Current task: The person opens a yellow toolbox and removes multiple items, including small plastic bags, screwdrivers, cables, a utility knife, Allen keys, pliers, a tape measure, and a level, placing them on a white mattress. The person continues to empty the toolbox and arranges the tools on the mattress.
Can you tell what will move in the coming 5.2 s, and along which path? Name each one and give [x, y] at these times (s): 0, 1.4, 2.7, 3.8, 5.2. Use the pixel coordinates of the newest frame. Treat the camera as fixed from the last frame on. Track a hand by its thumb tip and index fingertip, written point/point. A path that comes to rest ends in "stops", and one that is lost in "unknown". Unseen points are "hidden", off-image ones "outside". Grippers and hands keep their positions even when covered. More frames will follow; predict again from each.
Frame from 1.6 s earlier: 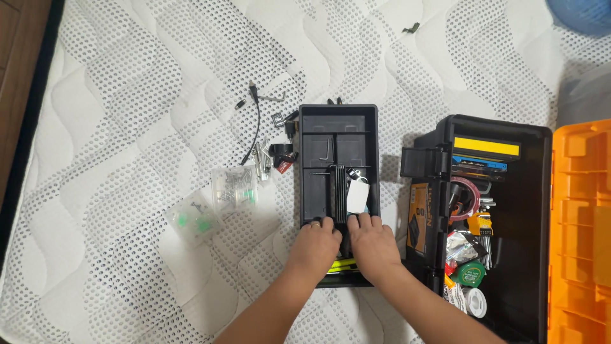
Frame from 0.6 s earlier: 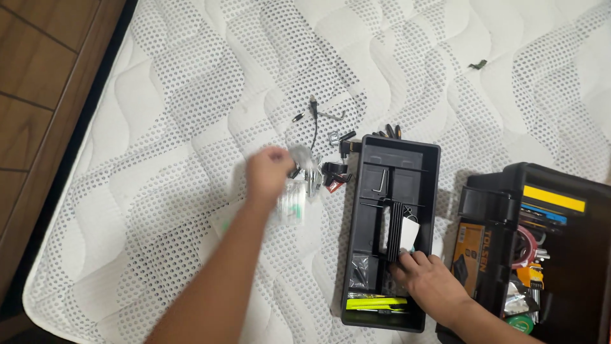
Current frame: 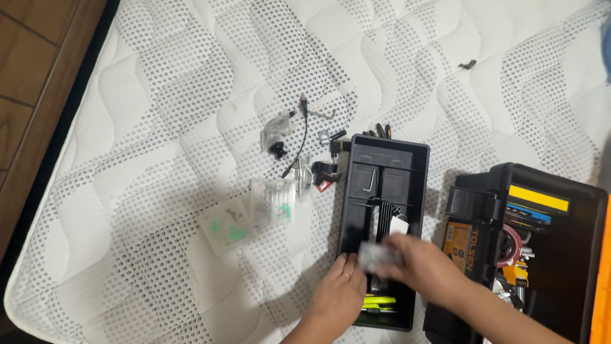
small plastic bag with metal parts: [377, 256] [276, 168] stops
neon yellow utility knife: [379, 300] [379, 300] [359, 279] [257, 160] [257, 160]
small black-handled screwdriver: hidden hidden [394, 269] [244, 142] [244, 142]
white card with blue packet: [399, 226] [399, 226] [399, 226] hidden [341, 174]
left hand: [358, 294]/[360, 274] [355, 322]/[352, 298] [354, 304]/[349, 294] [370, 282]/[369, 271] [337, 253]/[334, 239]
right hand: [381, 273]/[385, 245] [386, 292]/[387, 273] [401, 268]/[398, 271] [371, 235]/[400, 223] [349, 158]/[361, 144]

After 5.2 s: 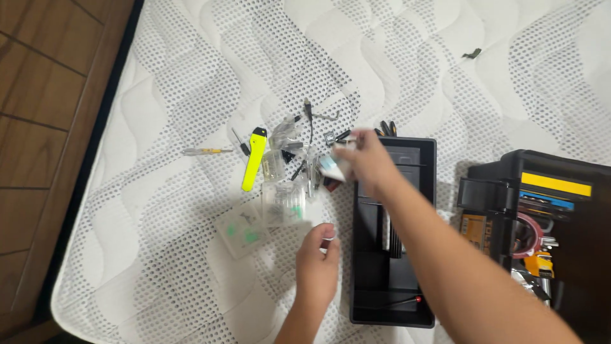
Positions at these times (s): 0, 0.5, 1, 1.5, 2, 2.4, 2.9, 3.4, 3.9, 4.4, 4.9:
black toolbox tray: [393, 232] [393, 232] [393, 232] [393, 232] [393, 232] [408, 238] [404, 243] stops
white card with blue packet: [333, 167] [307, 153] stops
light blue tag with metal pieces: hidden hidden hidden [399, 209] [400, 205] [413, 220] [404, 199] [393, 176] [368, 123] stops
left hand: [334, 242]/[331, 229] [367, 255]/[364, 242] [375, 225]/[373, 216] [375, 239]/[372, 228] [374, 203]/[374, 204] [389, 290]/[390, 280] [410, 319]/[406, 317] [373, 189]/[372, 200] [357, 241]/[354, 233] [385, 191]/[386, 188] [381, 190]/[380, 192]
right hand: [338, 150]/[350, 136] [394, 214]/[400, 216] [400, 212]/[404, 205] [397, 209]/[402, 210] [397, 206]/[399, 204] [413, 226]/[418, 223] [412, 222]/[417, 217] [409, 156]/[417, 153] [441, 218]/[437, 219] [439, 255]/[438, 247] [431, 292]/[420, 279]

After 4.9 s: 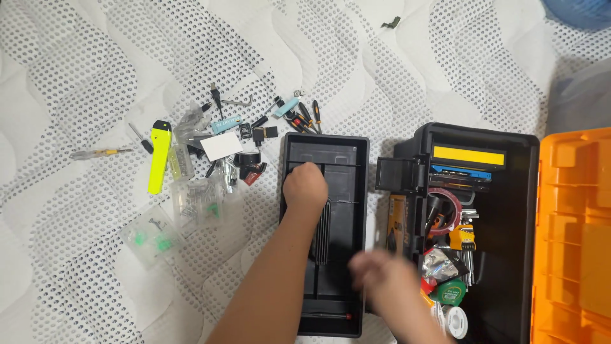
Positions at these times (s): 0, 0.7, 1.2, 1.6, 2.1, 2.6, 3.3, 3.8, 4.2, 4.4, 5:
black toolbox tray: [323, 234] [323, 234] [323, 234] [323, 234] [322, 241] [257, 170] outside [36, 244] stops
thin red-capped precision screwdriver: [330, 315] hidden hidden [338, 112] [325, 114] stops
black flashlight: [432, 212] [432, 212] [432, 212] [432, 212] [432, 212] [432, 212] [432, 212] [432, 212] [432, 212] [432, 212] [444, 237]
left hand: [314, 179]/[314, 181] [313, 184]/[312, 181] [318, 186]/[315, 173] [296, 112]/[266, 78] [336, 243]/[319, 229] [266, 165]/[262, 151] outside [138, 286]/[124, 267] [368, 314]/[368, 301] [444, 335]/[441, 320] [463, 290]/[450, 253]
right hand: [370, 281]/[358, 269] [323, 322]/[319, 317] [329, 302]/[325, 297] [339, 110]/[347, 102] [349, 301]/[353, 296] [310, 196]/[330, 190] [53, 240]/[70, 206] [174, 277]/[186, 255] outside/[419, 329] outside [472, 248]/[477, 235]

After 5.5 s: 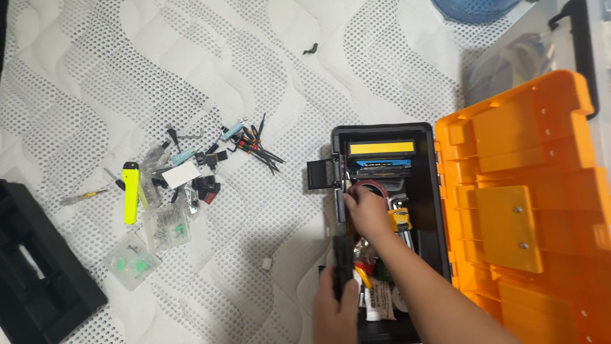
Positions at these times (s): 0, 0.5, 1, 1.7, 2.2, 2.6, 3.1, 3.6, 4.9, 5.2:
black flashlight: [342, 266] [222, 266] [220, 276] [213, 294] stops
red barrel bolt package: hidden [296, 254] [240, 263] [245, 291] stops
silver and red foil packet: [364, 252] [364, 252] [364, 252] [364, 252] [361, 265] [359, 276] [172, 313] hidden [154, 333] [154, 333]
green tape measure: [383, 263] [383, 263] [383, 263] [387, 264] [399, 268] [410, 271] [200, 306] [173, 306] stops
Allen key set in yellow holder: [400, 221] [400, 221] [400, 221] [400, 221] [400, 221] [400, 221] [400, 221] [400, 221] [411, 231] [344, 280]
left hand: [351, 281]/[344, 265] [226, 273]/[215, 262] [219, 301]/[206, 273] [326, 300]/[324, 281] [382, 250]/[368, 230] [356, 279]/[342, 263] [164, 314]/[141, 305] [175, 321]/[152, 301] [399, 273]/[391, 259] [360, 297]/[341, 266]
right hand: [346, 195]/[350, 192] [313, 275]/[314, 269] [254, 288]/[253, 276] [385, 256]/[391, 243] [397, 279]/[402, 259] [399, 284]/[419, 262] [182, 312]/[189, 291] [205, 332]/[208, 315] [408, 246]/[416, 245] [338, 317]/[352, 275]

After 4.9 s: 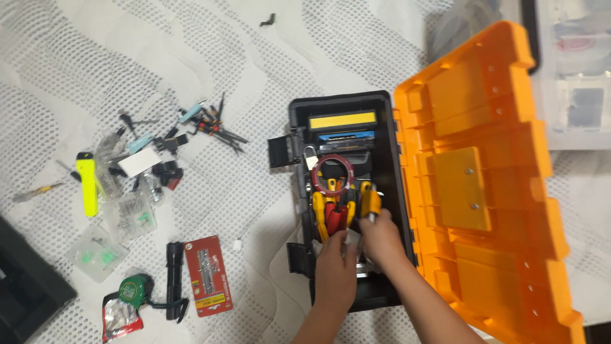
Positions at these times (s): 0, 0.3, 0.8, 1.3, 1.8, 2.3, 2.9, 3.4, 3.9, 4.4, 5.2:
Allen key set in yellow holder: [370, 203] [299, 255] [157, 268] stops
red and black pliers: hidden hidden hidden hidden [354, 211] [358, 213] [362, 217] [369, 223] [390, 221] [262, 233] [209, 230]
bunch of red and blue screwdrivers: [335, 218] [335, 218] [335, 218] [335, 218] [335, 218] [339, 216] [341, 218] [347, 223] [359, 222] [233, 234] [181, 246]
left hand: [352, 244]/[346, 232] [308, 272]/[293, 242] [159, 274]/[134, 261] [343, 250]/[326, 225] [357, 229]/[309, 215] [356, 230]/[310, 205] [337, 223]/[311, 202] [351, 240]/[341, 221] [367, 233]/[356, 212] [235, 246]/[226, 235] [178, 267]/[157, 249]
right hand: [366, 217]/[376, 216] [289, 292]/[304, 250] [308, 276]/[311, 269] [361, 211]/[367, 214] [359, 219]/[374, 205] [353, 227]/[359, 221] [355, 238]/[373, 225] [360, 239]/[366, 231] [365, 237]/[380, 218] [246, 251]/[255, 232] [209, 277]/[212, 254]

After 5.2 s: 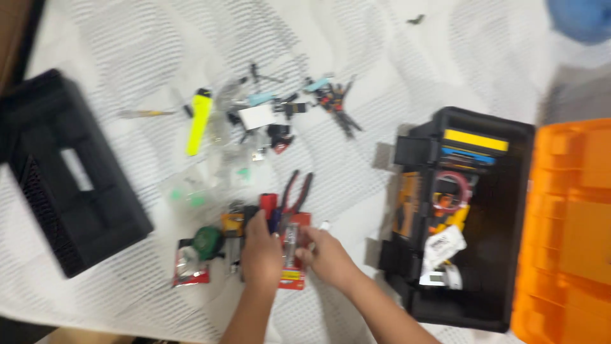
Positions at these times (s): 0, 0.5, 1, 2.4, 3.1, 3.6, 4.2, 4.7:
white printed packet: [442, 247] [442, 247] [454, 258] hidden [317, 245] [324, 249] [333, 253] [333, 253]
white tape spool: [453, 278] hidden hidden [537, 343] [338, 295] [345, 294] [354, 293] [354, 293]
clear packet with green item: hidden hidden hidden [494, 259] [340, 238] [346, 250] [356, 254] [356, 254]
left hand: [276, 231]/[260, 208] [468, 299]/[475, 285] [439, 264]/[436, 248] [448, 273]/[446, 261] [315, 275]/[297, 253] [360, 264]/[356, 245] [464, 261]/[426, 222] [439, 243]/[418, 216]
right hand: [302, 252]/[305, 229] [449, 287]/[442, 266] [447, 291]/[447, 272] [510, 290]/[509, 291] [340, 274]/[341, 267] [389, 308]/[382, 304] [443, 283]/[449, 270] [465, 257]/[463, 254]

